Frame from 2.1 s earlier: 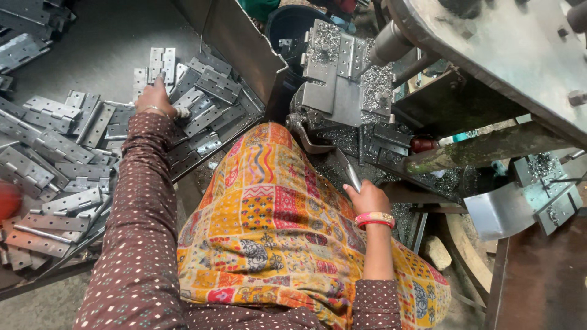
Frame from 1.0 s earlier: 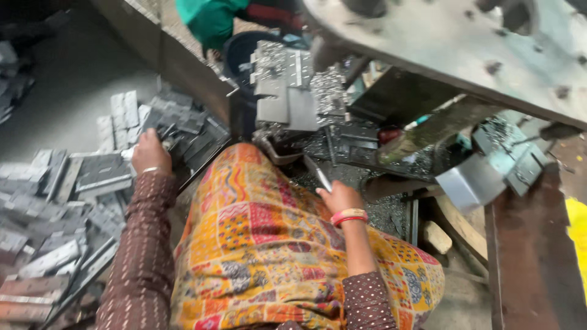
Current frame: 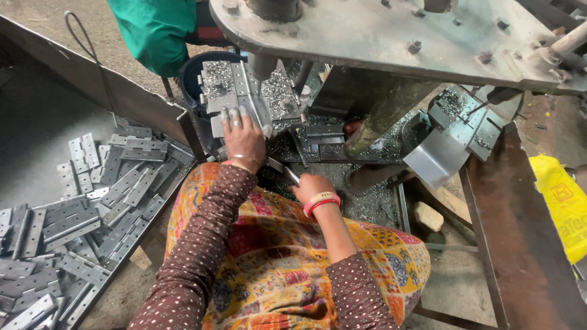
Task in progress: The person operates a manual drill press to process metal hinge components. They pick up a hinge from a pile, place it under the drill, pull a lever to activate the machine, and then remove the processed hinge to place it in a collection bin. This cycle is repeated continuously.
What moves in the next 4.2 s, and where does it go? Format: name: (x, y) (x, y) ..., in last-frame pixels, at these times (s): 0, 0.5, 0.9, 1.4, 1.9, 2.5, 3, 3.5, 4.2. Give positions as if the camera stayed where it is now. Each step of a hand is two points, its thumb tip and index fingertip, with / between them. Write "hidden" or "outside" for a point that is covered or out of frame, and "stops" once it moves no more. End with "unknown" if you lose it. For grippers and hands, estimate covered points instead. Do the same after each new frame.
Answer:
metal drill press lever: (288, 173) (289, 174) (287, 183) (285, 188) (285, 185) (287, 180) (286, 183) (288, 173) (289, 172)
steel hinge: (255, 110) (255, 109) (254, 104) (249, 99) (248, 90) (249, 82) (246, 76) (253, 105) (255, 109)
left hand: (257, 129)/(249, 114) (256, 130)/(249, 120) (256, 128)/(248, 119) (252, 121)/(247, 110) (251, 114)/(245, 102) (252, 109)/(247, 102) (251, 107)/(247, 101) (257, 136)/(254, 129) (254, 114)/(248, 102)
right hand: (292, 189)/(304, 188) (292, 190)/(303, 189) (289, 199)/(300, 201) (287, 199)/(300, 203) (287, 200)/(301, 205) (293, 195)/(305, 195) (289, 195)/(301, 198) (289, 185)/(305, 185) (288, 185)/(304, 185)

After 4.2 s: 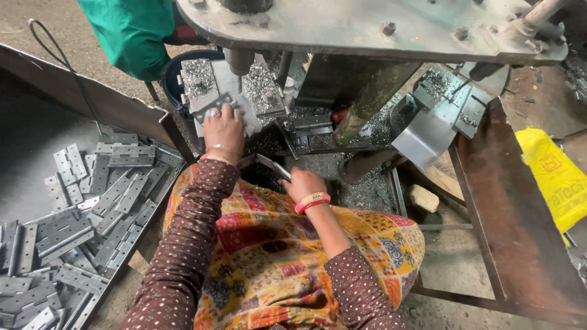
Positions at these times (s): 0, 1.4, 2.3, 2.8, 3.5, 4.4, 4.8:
metal drill press lever: (280, 170) (278, 176) (278, 177) (277, 181) (285, 178) (295, 175) (295, 177)
steel hinge: (238, 110) (232, 103) (230, 92) (226, 88) (232, 79) stops
left hand: (238, 115)/(231, 104) (236, 121)/(229, 105) (234, 119)/(230, 109) (235, 119)/(231, 107) (238, 118)/(235, 113) (97, 170)/(67, 162) (76, 175)/(65, 169)
right hand: (280, 183)/(296, 181) (284, 191)/(294, 190) (280, 189)/(292, 188) (280, 194)/(293, 196) (287, 192)/(303, 194) (295, 188)/(312, 188) (294, 189)/(311, 190)

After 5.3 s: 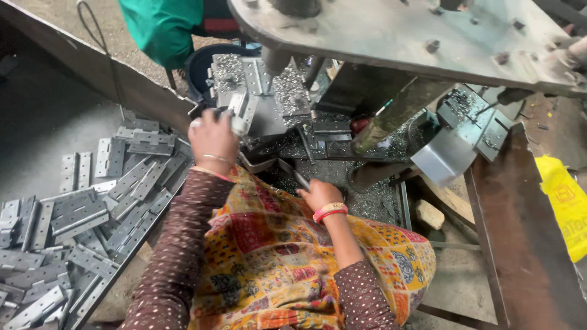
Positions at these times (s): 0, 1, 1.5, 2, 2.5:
metal drill press lever: (297, 177) (290, 184) (293, 183) (293, 181) (292, 188)
steel hinge: (258, 77) (254, 74) (254, 64) hidden hidden
steel hinge: (239, 111) (262, 106) (262, 96) (260, 86) (258, 81)
left hand: (226, 126)/(223, 108) (265, 125)/(258, 115) (261, 122)/(256, 109) (261, 115)/(255, 104) (258, 105)/(254, 91)
right hand: (298, 192)/(313, 193) (293, 197)/(305, 200) stops

